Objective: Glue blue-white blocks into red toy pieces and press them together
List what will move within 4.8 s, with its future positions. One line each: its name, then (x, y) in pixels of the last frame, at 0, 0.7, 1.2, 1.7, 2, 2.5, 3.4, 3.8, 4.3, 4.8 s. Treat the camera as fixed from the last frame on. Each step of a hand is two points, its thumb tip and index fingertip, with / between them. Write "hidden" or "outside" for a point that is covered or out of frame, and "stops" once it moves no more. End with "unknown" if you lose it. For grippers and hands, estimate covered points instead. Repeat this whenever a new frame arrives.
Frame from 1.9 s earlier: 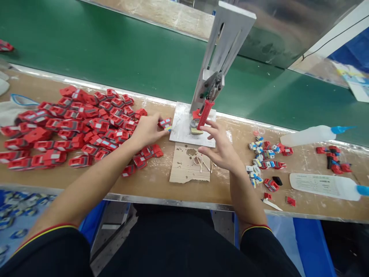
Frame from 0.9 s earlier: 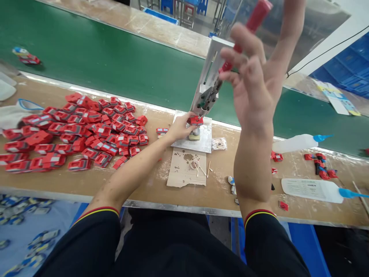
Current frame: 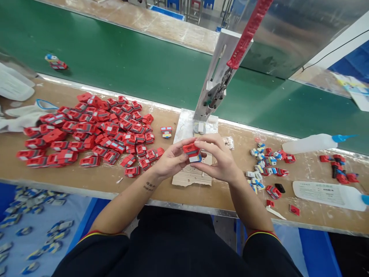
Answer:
red press lever handle: (250, 32) (250, 32) (250, 32) (250, 32) (250, 32) (250, 32) (250, 32) (255, 24) (244, 85) (223, 123)
red toy piece with blue-white block: (193, 152) (202, 157) (208, 167) (207, 168) (204, 158) (240, 120) (241, 117) stops
red toy piece with blue-white block: (166, 132) (166, 132) (166, 132) (166, 132) (166, 132) (166, 132) (175, 116) (197, 116) (203, 121) (203, 121)
left hand: (190, 155)/(200, 140) (196, 173)/(197, 148) (202, 186)/(204, 153) (200, 187)/(202, 155) (200, 172)/(191, 149) (173, 131)/(171, 126) (179, 124)/(178, 115) (198, 123)/(195, 112) (205, 127)/(203, 117) (205, 127)/(205, 118)
right hand: (190, 165)/(191, 142) (190, 177)/(203, 145) (208, 186)/(203, 152) (207, 188)/(202, 155) (206, 176)/(211, 146) (235, 125)/(237, 117) (247, 86)/(262, 64) (232, 21)/outside (223, 91)/(231, 57) (212, 126)/(216, 108)

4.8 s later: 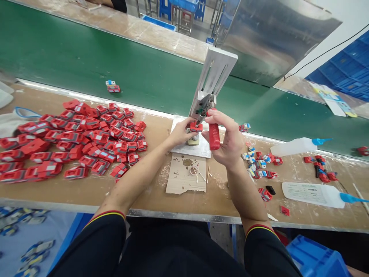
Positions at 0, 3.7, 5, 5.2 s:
red press lever handle: (214, 132) (200, 128) stops
red toy piece: hidden hidden (145, 125) (147, 118)
left hand: (198, 133)/(198, 124) (131, 155)/(135, 142) (143, 130)/(146, 126) (144, 123)/(149, 118)
right hand: (204, 134)/(206, 118) (219, 187)/(230, 165) (211, 165)/(213, 170) (210, 165)/(212, 170)

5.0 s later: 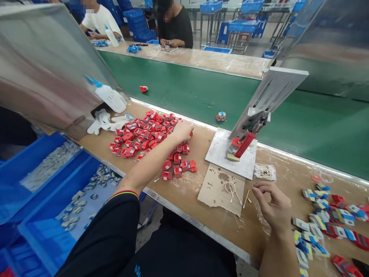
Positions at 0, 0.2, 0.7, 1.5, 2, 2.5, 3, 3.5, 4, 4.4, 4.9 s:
red toy piece: (191, 133) (194, 127) (213, 154) (216, 166) (222, 177) (223, 180) (221, 178) (218, 171) (216, 168) (219, 172) (222, 175)
wooden cotton swab: hidden hidden (232, 190) (232, 186) (243, 175) (235, 177) (237, 176) (238, 182) (235, 185) (242, 181) (232, 177)
left hand: (189, 137)/(192, 133) (192, 131)/(196, 128) (217, 154)/(215, 151) (223, 178)/(219, 163) (229, 188)/(227, 174) (229, 190)/(228, 176) (228, 188)/(227, 175) (225, 180)/(222, 168) (223, 177)/(220, 165) (225, 180)/(224, 170) (228, 184)/(227, 175)
right hand: (253, 187)/(255, 195) (252, 187)/(254, 194) (231, 197)/(229, 191) (235, 187)/(233, 192) (249, 176)/(251, 180) (240, 178)/(241, 181) (242, 179)/(245, 181) (242, 182)/(240, 185) (233, 183)/(231, 189) (249, 182)/(251, 186) (238, 179)/(238, 183)

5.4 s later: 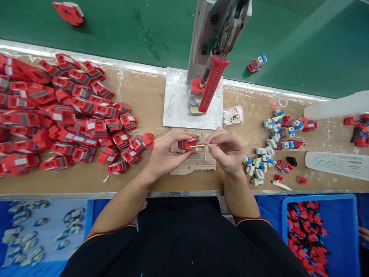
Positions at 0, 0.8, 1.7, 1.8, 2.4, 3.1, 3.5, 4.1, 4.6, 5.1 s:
red toy piece: (187, 143) (187, 144) (176, 138) (178, 138) (181, 140) (184, 147) (185, 139) (188, 149) (184, 148) (144, 94)
blue-white block: hidden hidden (259, 150) (256, 149) (213, 135) (199, 149) (194, 147) (194, 164) (187, 164) (151, 104)
wooden cotton swab: (201, 145) (206, 145) (217, 154) (217, 154) hidden hidden hidden hidden hidden hidden
left hand: (198, 150)/(195, 140) (197, 149)/(193, 140) (188, 144)/(181, 130) (190, 146)/(182, 133) (190, 158)/(183, 134) (194, 156)/(190, 141) (192, 165)/(189, 129) (192, 171)/(182, 143) (186, 170)/(180, 139) (156, 104)/(143, 88)
right hand: (207, 144)/(209, 149) (211, 144)/(212, 147) (259, 150)/(257, 148) (256, 145)/(253, 146) (206, 141)/(210, 122) (189, 156)/(191, 144) (192, 149)/(185, 145) (197, 170)/(193, 135) (190, 171)/(186, 136) (203, 137)/(198, 115)

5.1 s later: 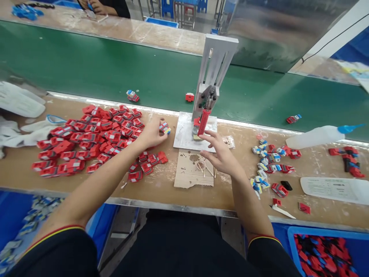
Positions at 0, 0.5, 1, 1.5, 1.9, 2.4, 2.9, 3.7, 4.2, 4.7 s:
red press lever handle: (204, 122) (205, 118) (231, 28) (232, 36) (232, 36) (232, 36) (232, 36) (232, 36) (232, 36) (232, 29)
red toy piece with blue-white block: (197, 124) (195, 123) (193, 119) (178, 145) (195, 159) (212, 167) (248, 111) (234, 114) (267, 121) (267, 121)
left hand: (170, 132)/(164, 123) (196, 131)/(199, 116) (197, 123)/(196, 115) (183, 146)/(188, 134) (196, 168)/(200, 151) (219, 169)/(222, 160) (188, 142)/(188, 130) (197, 135)/(198, 126) (167, 123)/(163, 115) (170, 133)/(169, 118)
right hand: (200, 152)/(196, 138) (196, 142)/(193, 135) (239, 15)/outside (190, 158)/(189, 133) (192, 165)/(192, 149) (226, 173)/(200, 155) (245, 112)/(247, 103) (231, 117)/(230, 102) (246, 81)/(252, 63) (211, 40)/(222, 18)

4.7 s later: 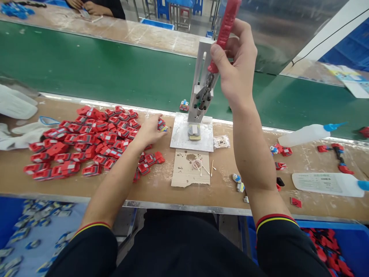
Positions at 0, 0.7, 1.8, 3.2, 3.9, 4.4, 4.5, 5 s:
red press lever handle: (224, 34) (223, 34) (205, 124) (199, 121) stops
red toy piece: (161, 123) (190, 120) (196, 121) stops
blue-white block: (164, 129) (190, 127) (196, 129) (195, 128) stops
red toy piece: hidden hidden hidden hidden hidden (134, 136) (134, 135) (175, 142)
left hand: (167, 133)/(165, 119) (192, 129)/(191, 118) (197, 129)/(196, 122) (199, 130)/(199, 118) (136, 143)/(140, 135) (140, 136)/(142, 131) (140, 137)/(144, 130) (173, 143)/(171, 135)
right hand: (204, 44)/(213, 24) (204, 42)/(210, 27) (206, 127)/(200, 110) (198, 137)/(198, 124) (200, 177)/(198, 171) (195, 161)/(193, 164) (195, 160)/(192, 163) (205, 157)/(207, 159)

